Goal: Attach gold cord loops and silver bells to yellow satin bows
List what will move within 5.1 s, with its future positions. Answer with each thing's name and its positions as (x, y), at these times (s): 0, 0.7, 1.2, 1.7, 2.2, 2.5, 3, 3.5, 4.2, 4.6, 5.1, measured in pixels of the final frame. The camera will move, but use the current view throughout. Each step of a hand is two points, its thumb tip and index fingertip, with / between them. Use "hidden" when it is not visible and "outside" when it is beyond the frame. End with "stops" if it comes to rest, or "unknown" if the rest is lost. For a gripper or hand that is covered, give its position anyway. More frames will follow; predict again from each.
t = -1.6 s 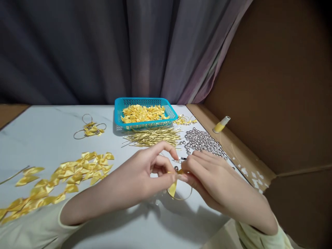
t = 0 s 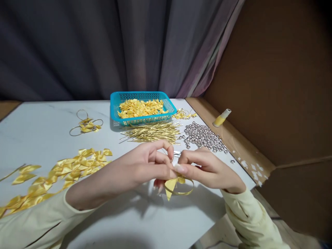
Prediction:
yellow satin bow with gold cord loop and silver bell: (175, 183) (180, 194) (182, 197) (183, 201) (187, 182) (187, 179) (184, 177) (184, 174) (185, 177) (187, 178) (183, 182)
sewing needle with yellow thread: hidden (184, 145) (185, 125) (181, 128) (198, 114) (215, 118) (208, 163) hidden hidden hidden hidden
left hand: (177, 174)/(174, 164) (180, 195)/(179, 178) (181, 195)/(179, 180) (187, 199)/(181, 183) (194, 181)/(185, 179) (186, 174)/(185, 180) (183, 176)/(181, 177) (181, 171)/(180, 174) (180, 171)/(186, 178) (180, 176)/(163, 189) (172, 179)/(174, 188)
right hand: (176, 172)/(189, 179) (182, 147)/(201, 161) (184, 124)/(198, 139) (179, 127)/(195, 141) (200, 114)/(209, 141) (215, 120)/(213, 151) (209, 166)/(206, 189) (224, 163)/(212, 175) (194, 181)/(191, 196) (196, 183)/(191, 196) (193, 192)/(187, 199)

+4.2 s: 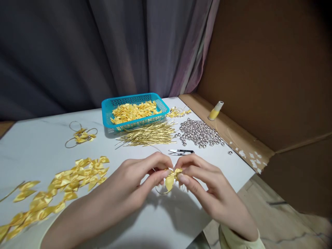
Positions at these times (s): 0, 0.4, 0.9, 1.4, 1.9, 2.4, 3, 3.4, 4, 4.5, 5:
yellow satin bow with gold cord loop and silver bell: (173, 176) (175, 177) (173, 182) (174, 182) (173, 184) (174, 185) (175, 178) (174, 173) (173, 164) (177, 166) (179, 165)
sewing needle with yellow thread: hidden hidden hidden hidden hidden hidden hidden (204, 195) (181, 179) (180, 174) (183, 177)
left hand: (168, 171)/(175, 177) (167, 177)/(153, 190) (161, 180)/(164, 189) (171, 180)/(166, 185) (176, 178)/(171, 179) (178, 181)/(172, 198) (176, 179)/(171, 195) (175, 175)/(171, 188) (172, 167)/(169, 175) (177, 168)/(175, 179) (176, 167)/(176, 179)
right hand: (182, 179)/(180, 194) (185, 181)/(180, 195) (183, 190)/(177, 197) (186, 192)/(177, 196) (187, 193)/(178, 197) (189, 191)/(179, 196) (201, 187)/(192, 193) (210, 194)/(193, 194) (183, 184)/(182, 178) (185, 179)/(183, 174) (188, 182)/(186, 178)

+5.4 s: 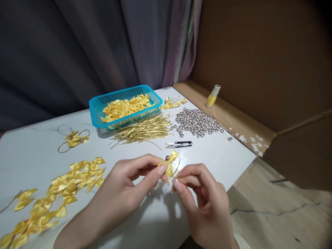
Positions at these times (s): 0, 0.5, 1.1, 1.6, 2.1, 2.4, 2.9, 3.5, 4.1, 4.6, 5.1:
yellow satin bow with gold cord loop and silver bell: (170, 164) (172, 164) (171, 164) (172, 165) (173, 168) (173, 169) (173, 170) (174, 170) (176, 175) (174, 173) (172, 170)
left hand: (167, 168)/(167, 180) (166, 169)/(171, 178) (165, 169)/(169, 179) (165, 169)/(169, 181) (167, 173)/(171, 184) (168, 174)/(172, 183) (167, 174)/(170, 187) (169, 176)/(173, 188) (171, 180)/(176, 194) (168, 178)/(172, 191) (168, 178)/(168, 189)
right hand: (178, 181)/(178, 184) (178, 181)/(183, 180) (180, 183)/(187, 183) (182, 184)/(191, 185) (182, 186)/(192, 189) (182, 187)/(195, 193) (182, 188)/(192, 198) (182, 185)/(194, 203) (182, 184)/(199, 203) (181, 185)/(190, 185) (182, 188)/(191, 189)

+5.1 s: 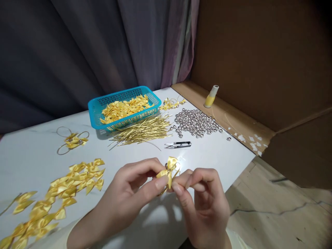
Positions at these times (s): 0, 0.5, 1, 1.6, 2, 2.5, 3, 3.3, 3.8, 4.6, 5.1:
yellow satin bow with gold cord loop and silver bell: (170, 172) (170, 172) (167, 172) (166, 184) (165, 192) (165, 197) (164, 202) (164, 202) (164, 203) (163, 192) (161, 179)
left hand: (166, 179)/(167, 190) (167, 176)/(166, 195) (162, 177)/(162, 194) (156, 188)/(153, 206) (161, 196)/(154, 213) (160, 199)/(153, 216) (157, 202)/(153, 219) (155, 205)/(150, 218) (161, 206)/(153, 221) (161, 195)/(155, 207) (162, 179)/(157, 191)
right hand: (180, 189)/(189, 190) (181, 189)/(188, 196) (196, 184)/(203, 173) (189, 154)/(189, 169) (167, 179)/(181, 185) (184, 220)/(180, 212) (172, 192)/(174, 197) (168, 186)/(171, 193) (164, 186)/(169, 190) (168, 182)/(169, 188) (183, 193)/(172, 197)

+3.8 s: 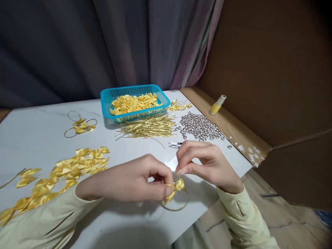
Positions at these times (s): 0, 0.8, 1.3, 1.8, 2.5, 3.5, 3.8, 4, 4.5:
yellow satin bow with gold cord loop and silver bell: (175, 189) (173, 180) (174, 168) (174, 175) (171, 182) (173, 179) (171, 176) stops
left hand: (170, 192)/(162, 204) (170, 182)/(165, 192) (173, 169)/(167, 179) (168, 179)/(163, 187) (168, 183)/(163, 191) (170, 181)/(162, 189) (170, 176)/(160, 185) (170, 176)/(160, 185) (175, 172)/(160, 186)
right hand: (179, 172)/(181, 177) (180, 171)/(180, 176) (195, 181)/(186, 183) (177, 170)/(188, 176) (174, 182)/(182, 184) (170, 169)/(179, 174) (169, 164)/(180, 173) (166, 173)/(183, 175) (168, 171)/(182, 177)

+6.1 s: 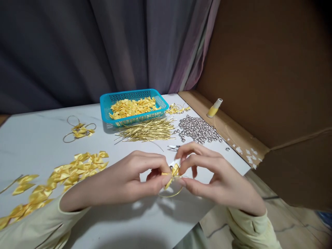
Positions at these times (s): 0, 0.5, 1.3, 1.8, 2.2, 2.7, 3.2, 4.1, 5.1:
yellow satin bow with gold cord loop and silver bell: (173, 174) (171, 176) (173, 177) (176, 178) (176, 186) (177, 187) (183, 211) stops
sewing needle with yellow thread: hidden hidden (178, 160) (177, 165) (179, 157) (180, 149) (182, 140) (179, 139) (179, 139)
left hand: (169, 178)/(160, 189) (170, 180)/(158, 189) (176, 172)/(164, 187) (171, 178)/(166, 190) (174, 183)/(163, 195) (175, 188)/(165, 198) (181, 210)/(170, 222) stops
right hand: (180, 184)/(181, 182) (179, 179)/(182, 187) (186, 177)/(185, 185) (184, 180)/(189, 180) (175, 177)/(185, 184) (172, 173)/(190, 183) (180, 141)/(193, 157) (177, 138)/(189, 154) (177, 139)/(189, 154)

